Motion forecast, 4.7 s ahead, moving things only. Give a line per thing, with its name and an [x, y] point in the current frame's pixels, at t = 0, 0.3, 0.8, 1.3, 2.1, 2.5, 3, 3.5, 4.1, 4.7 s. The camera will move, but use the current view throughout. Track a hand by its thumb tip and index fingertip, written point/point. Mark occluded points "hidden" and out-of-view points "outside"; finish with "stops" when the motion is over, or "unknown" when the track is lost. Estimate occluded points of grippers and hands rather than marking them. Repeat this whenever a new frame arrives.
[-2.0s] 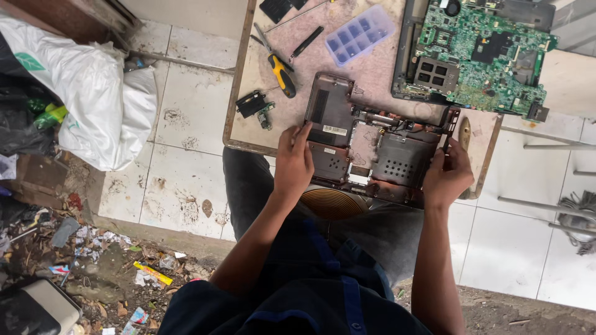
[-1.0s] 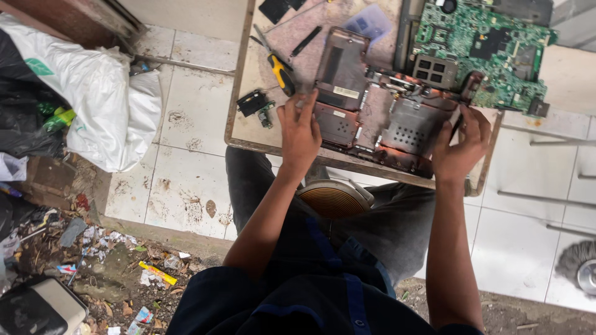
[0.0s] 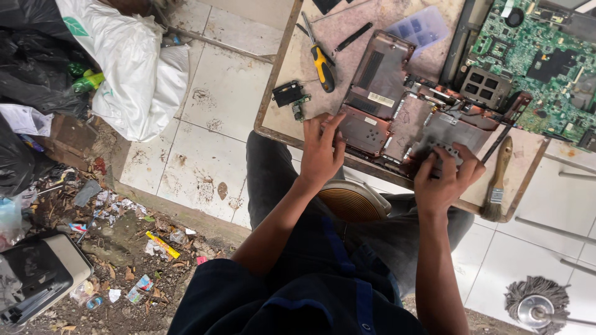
small green circuit board: [298, 110] [298, 110] [298, 110] [318, 116] [354, 127] [480, 121] [471, 131] [474, 135] [500, 116] [495, 122]
left hand: [337, 133]/[346, 111] [333, 136]/[348, 120] [314, 130]/[318, 114] [300, 118]/[299, 112] [349, 137]/[352, 125] [466, 131]/[482, 134] [460, 140]/[481, 124] [463, 135]/[484, 120] [460, 131]/[485, 124] [456, 134]/[476, 132]
right hand: [439, 154]/[437, 149] [436, 152]/[433, 147] [435, 153]/[432, 149] [435, 152]/[432, 149] [437, 151]/[434, 148] [437, 153]/[440, 154] [471, 157]/[484, 148] [466, 148]/[491, 120] [504, 127]/[524, 95] [499, 132]/[524, 106]

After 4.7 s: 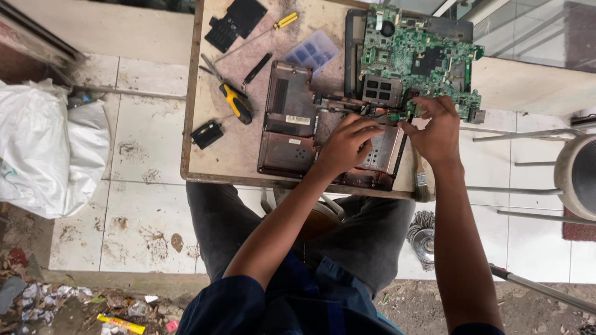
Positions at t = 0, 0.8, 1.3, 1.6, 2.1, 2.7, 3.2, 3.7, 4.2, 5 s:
small green circuit board: [399, 115] [411, 111] [408, 111] [409, 114] [420, 101] [419, 105] [410, 109] [400, 111] [398, 115] [427, 104]
left hand: [370, 134]/[385, 129] [373, 133]/[379, 137] stops
right hand: [405, 123]/[416, 97] [402, 121]/[419, 97] [399, 121]/[418, 99] [403, 117]/[413, 104] [414, 105]/[425, 96] [415, 118]/[427, 100] [413, 115]/[420, 100] [403, 115]/[409, 104] [393, 122]/[400, 103] [444, 100]/[457, 90]

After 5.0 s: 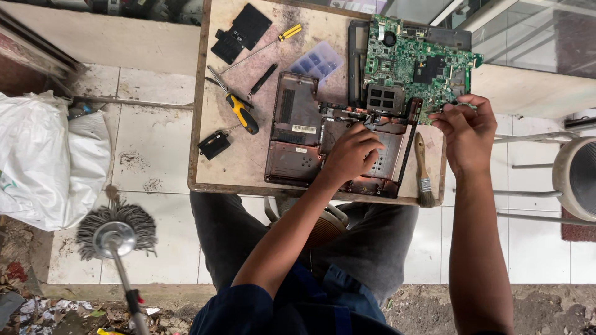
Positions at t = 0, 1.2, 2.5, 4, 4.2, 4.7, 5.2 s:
small green circuit board: [431, 114] [418, 127] [427, 127] [414, 120] stops
left hand: [378, 147]/[383, 148] [414, 139]/[413, 130] [420, 143]/[433, 112] [408, 129]/[422, 109] [409, 129]/[420, 109] [419, 127]/[429, 109] [419, 124]/[419, 108]
right hand: [448, 110]/[461, 101] [430, 122]/[431, 120] [440, 125]/[441, 116] [416, 133]/[418, 127] [415, 134]/[417, 128] [413, 138]/[417, 129] [413, 138]/[417, 130]

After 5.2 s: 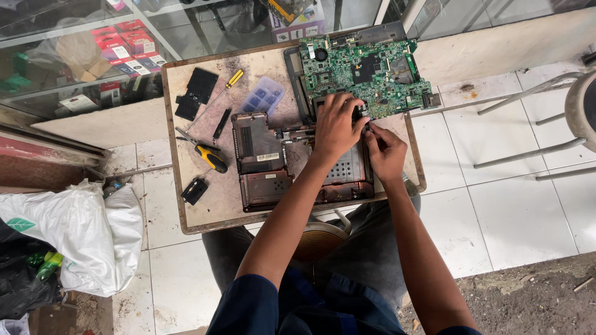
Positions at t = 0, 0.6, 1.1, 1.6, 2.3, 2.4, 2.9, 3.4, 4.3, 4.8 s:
left hand: [367, 118]/[361, 104] [364, 124]/[364, 108] [362, 118]/[366, 101] [362, 119]/[361, 109] [361, 127]/[363, 118] [361, 126]/[364, 120] [363, 128]/[362, 117] stops

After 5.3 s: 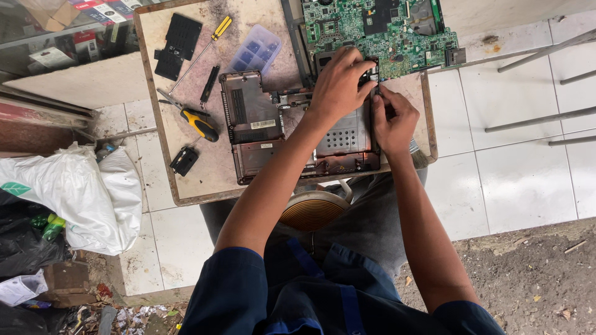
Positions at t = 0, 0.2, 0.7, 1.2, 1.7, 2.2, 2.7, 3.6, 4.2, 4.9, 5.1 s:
small green circuit board: [372, 78] [371, 78] [371, 78] [372, 77] [370, 77] [369, 81] [369, 80] [372, 77] [382, 73] [382, 82] [384, 80]
left hand: [376, 85]/[372, 63] [375, 84]/[372, 61] [371, 84]/[372, 61] [370, 86]/[374, 57] [361, 75]/[369, 70] [367, 74]/[370, 73] [365, 71]/[369, 70] [367, 75]/[371, 71] [368, 82]/[373, 73] [374, 81]/[379, 73] [372, 79]/[379, 73]
right hand: [377, 97]/[379, 86] [377, 97]/[379, 86] [377, 96]/[379, 85] [377, 96]/[379, 84] [377, 96]/[380, 84] [377, 96]/[379, 84] [377, 96]/[380, 83] [371, 84]/[373, 59] [381, 78]/[391, 56] [382, 86]/[392, 76] [381, 84]/[392, 74]

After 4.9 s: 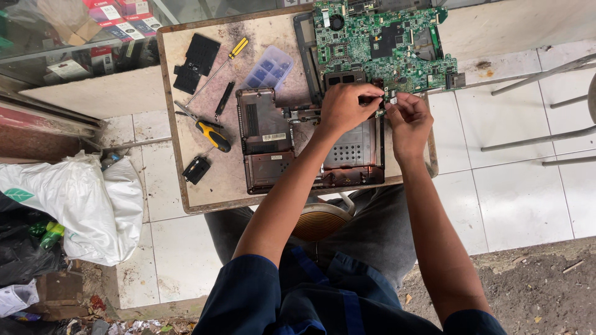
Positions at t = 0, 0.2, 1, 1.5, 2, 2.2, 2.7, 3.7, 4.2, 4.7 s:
small green circuit board: [387, 100] [389, 99] [403, 95] [390, 97] [391, 94] [385, 94] [390, 94] [396, 99] [398, 99] [392, 97]
left hand: [380, 100]/[385, 93] [378, 98]/[385, 93] [379, 94]/[369, 82] [378, 94]/[367, 80] [377, 93]/[367, 77] [379, 93]/[369, 78] [381, 103]/[376, 104] [379, 100]/[375, 95] [379, 101]/[379, 89] [377, 100]/[382, 85]
right hand: [387, 105]/[397, 96] [386, 103]/[397, 94] [396, 98]/[400, 88] [386, 102]/[393, 92] [388, 98]/[395, 88] [384, 100]/[390, 89] [385, 99]/[394, 90] [395, 102]/[403, 94] [395, 102]/[404, 93] [387, 101]/[396, 91]

